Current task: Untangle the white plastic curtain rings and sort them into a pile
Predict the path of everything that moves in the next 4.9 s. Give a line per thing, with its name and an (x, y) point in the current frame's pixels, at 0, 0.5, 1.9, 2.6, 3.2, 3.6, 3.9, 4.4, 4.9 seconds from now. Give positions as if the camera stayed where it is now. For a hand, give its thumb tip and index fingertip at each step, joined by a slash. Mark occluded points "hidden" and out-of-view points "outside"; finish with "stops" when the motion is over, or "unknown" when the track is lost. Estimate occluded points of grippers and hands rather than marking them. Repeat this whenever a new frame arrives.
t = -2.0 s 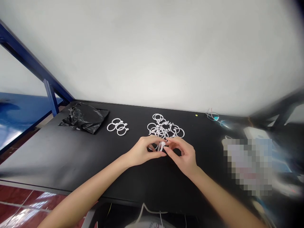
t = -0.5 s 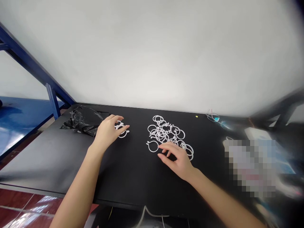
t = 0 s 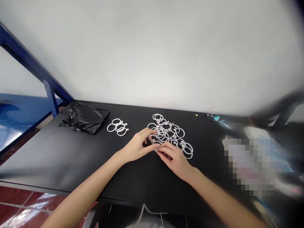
white plastic curtain ring: (156, 144) (161, 144) (123, 124) hidden hidden hidden hidden hidden hidden
white plastic curtain ring: hidden hidden hidden (159, 135) (162, 143) (168, 142) (165, 146) (160, 144) (158, 147)
white plastic curtain ring: hidden hidden hidden hidden (150, 141) (154, 140) (154, 147) stops
left hand: (158, 145)/(159, 135) (164, 150)/(167, 140) (127, 125)/(125, 119) (160, 141)/(163, 137) (151, 130)/(144, 143) (158, 145)/(159, 144) (160, 149)/(164, 136) (161, 152)/(162, 138) (162, 156)/(162, 145)
right hand: (161, 152)/(155, 153) (168, 148)/(168, 138) (162, 147)/(157, 139) (159, 155)/(153, 143) (164, 149)/(164, 140) (169, 145)/(167, 142) (165, 151)/(167, 148) (167, 160)/(161, 152) (168, 148)/(165, 150)

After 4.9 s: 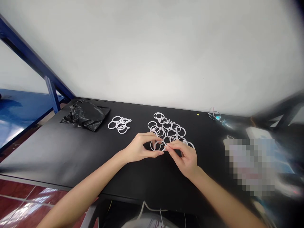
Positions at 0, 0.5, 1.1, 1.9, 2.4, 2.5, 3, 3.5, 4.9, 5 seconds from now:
white plastic curtain ring: (159, 146) (118, 119) hidden hidden hidden hidden hidden hidden hidden hidden
white plastic curtain ring: (155, 146) (155, 146) (155, 145) (156, 147) (158, 155) hidden hidden hidden hidden hidden
white plastic curtain ring: hidden hidden hidden hidden hidden hidden hidden (164, 138) (159, 145) (159, 145)
left hand: (163, 154)/(163, 144) (126, 120)/(123, 113) (141, 127)/(141, 122) (159, 139)/(161, 144) (156, 149)/(157, 157) (159, 148)/(157, 155) (136, 121)/(133, 126) (131, 121)/(127, 124) (162, 147)/(161, 152) (162, 148)/(162, 149)
right hand: (169, 147)/(166, 149) (172, 144)/(171, 137) (160, 151)/(156, 150) (164, 149)/(161, 148) (160, 158)/(157, 159) (160, 157)/(158, 155) (159, 150)/(155, 143) (165, 144)/(160, 145) (168, 143)/(165, 145) (168, 142)/(165, 145)

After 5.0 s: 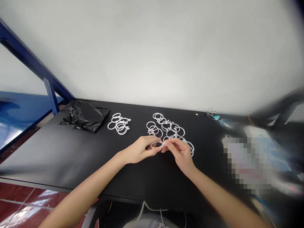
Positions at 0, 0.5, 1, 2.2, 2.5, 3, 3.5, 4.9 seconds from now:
white plastic curtain ring: (158, 145) (122, 122) hidden hidden hidden hidden hidden hidden
white plastic curtain ring: hidden hidden (158, 140) (156, 147) (123, 123) hidden hidden hidden
white plastic curtain ring: hidden hidden (152, 132) (152, 132) (152, 132) (152, 132) (156, 134) (160, 147)
left hand: (161, 148)/(162, 149) (125, 121)/(122, 116) (127, 120)/(124, 116) (162, 151)/(163, 143) (126, 120)/(127, 115) (153, 137)/(153, 124) (158, 138)/(158, 131) (164, 158)/(164, 144)
right hand: (167, 142)/(164, 145) (152, 155)/(150, 140) (161, 144)/(156, 145) (164, 148)/(161, 146) (166, 146)/(164, 141) (168, 145)/(163, 143) (169, 145)/(164, 143) (168, 146)/(166, 148)

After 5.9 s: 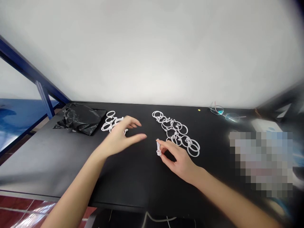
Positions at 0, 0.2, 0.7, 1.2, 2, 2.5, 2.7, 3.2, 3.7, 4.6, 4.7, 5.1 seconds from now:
white plastic curtain ring: (158, 148) (161, 146) (159, 150) (125, 123) hidden hidden hidden hidden hidden hidden hidden hidden
white plastic curtain ring: hidden hidden hidden hidden (106, 130) (102, 137) (102, 138) stops
white plastic curtain ring: hidden hidden hidden (171, 143) (171, 143) (171, 143) (171, 145) (166, 148) (168, 149) (153, 140) (156, 142) (155, 147)
left hand: (143, 135)/(139, 126) (163, 165)/(168, 138) (165, 160)/(166, 147) (132, 126)/(131, 119) (110, 135)/(110, 127) (110, 138)/(109, 128) (110, 136)/(107, 129) (163, 154)/(167, 135) (168, 154)/(164, 148) (160, 138)/(161, 143) (161, 140)/(161, 144) (163, 144)/(160, 144)
right hand: (163, 153)/(155, 142) (164, 153)/(161, 149) (165, 152)/(163, 153) (171, 146)/(170, 136) (173, 142)/(169, 143) (171, 139)/(168, 138) (172, 139)/(169, 138) (170, 141)/(168, 142) (169, 145)/(167, 145) (167, 146)/(164, 145) (163, 153)/(161, 146) (164, 150)/(160, 148)

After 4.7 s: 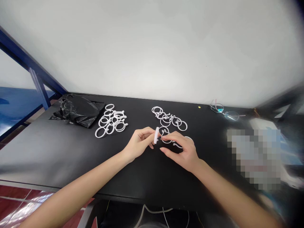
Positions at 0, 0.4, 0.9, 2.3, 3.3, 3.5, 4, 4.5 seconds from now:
white plastic curtain ring: (156, 136) (156, 141) (159, 142) (159, 144) hidden hidden hidden hidden
white plastic curtain ring: hidden hidden hidden (167, 138) (165, 134) (165, 135) (160, 142) (159, 143)
left hand: (161, 134)/(161, 139) (163, 138)/(159, 138) (162, 140)/(161, 137) (165, 146)/(161, 144) (152, 133)/(152, 119) (166, 143)/(168, 129) (165, 148)/(164, 138) (165, 148)/(164, 140)
right hand: (162, 147)/(161, 140) (164, 145)/(160, 142) (164, 146)/(162, 147) (163, 150)/(164, 156) (168, 141)/(162, 144) (169, 147)/(166, 149) (167, 144)/(163, 140) (168, 145)/(162, 145)

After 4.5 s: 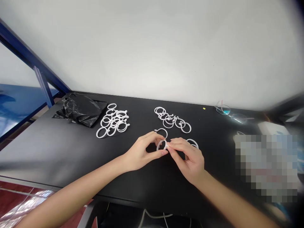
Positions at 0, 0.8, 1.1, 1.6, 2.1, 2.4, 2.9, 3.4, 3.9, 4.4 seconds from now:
white plastic curtain ring: (162, 146) (111, 127) hidden hidden hidden hidden hidden hidden hidden hidden
white plastic curtain ring: (161, 134) (162, 142) (170, 136) (166, 139) (163, 145) (162, 149) (118, 118) hidden hidden hidden
white plastic curtain ring: hidden hidden hidden (169, 123) (169, 123) (169, 123) (169, 123) (170, 123) (171, 140) (172, 141)
white plastic curtain ring: hidden hidden hidden hidden hidden hidden hidden (165, 117) (165, 142) (162, 146)
white plastic curtain ring: hidden hidden hidden hidden (160, 111) (160, 111) (160, 111) (160, 110) (163, 119) (160, 121)
left hand: (168, 152)/(167, 143) (118, 122)/(116, 114) (154, 137)/(156, 120) (165, 140)/(168, 134) (167, 155)/(167, 151) (163, 150)/(160, 145) (126, 121)/(121, 116) (170, 131)/(174, 116) (168, 152)/(174, 140) (157, 125)/(163, 121)
right hand: (171, 149)/(166, 148) (164, 146)/(160, 147) (171, 141)/(172, 130) (168, 148)/(172, 131) (167, 155)/(162, 153) (167, 161)/(167, 143) (174, 146)/(170, 142) (181, 141)/(183, 131) (181, 141)/(180, 133) (185, 131)/(181, 129)

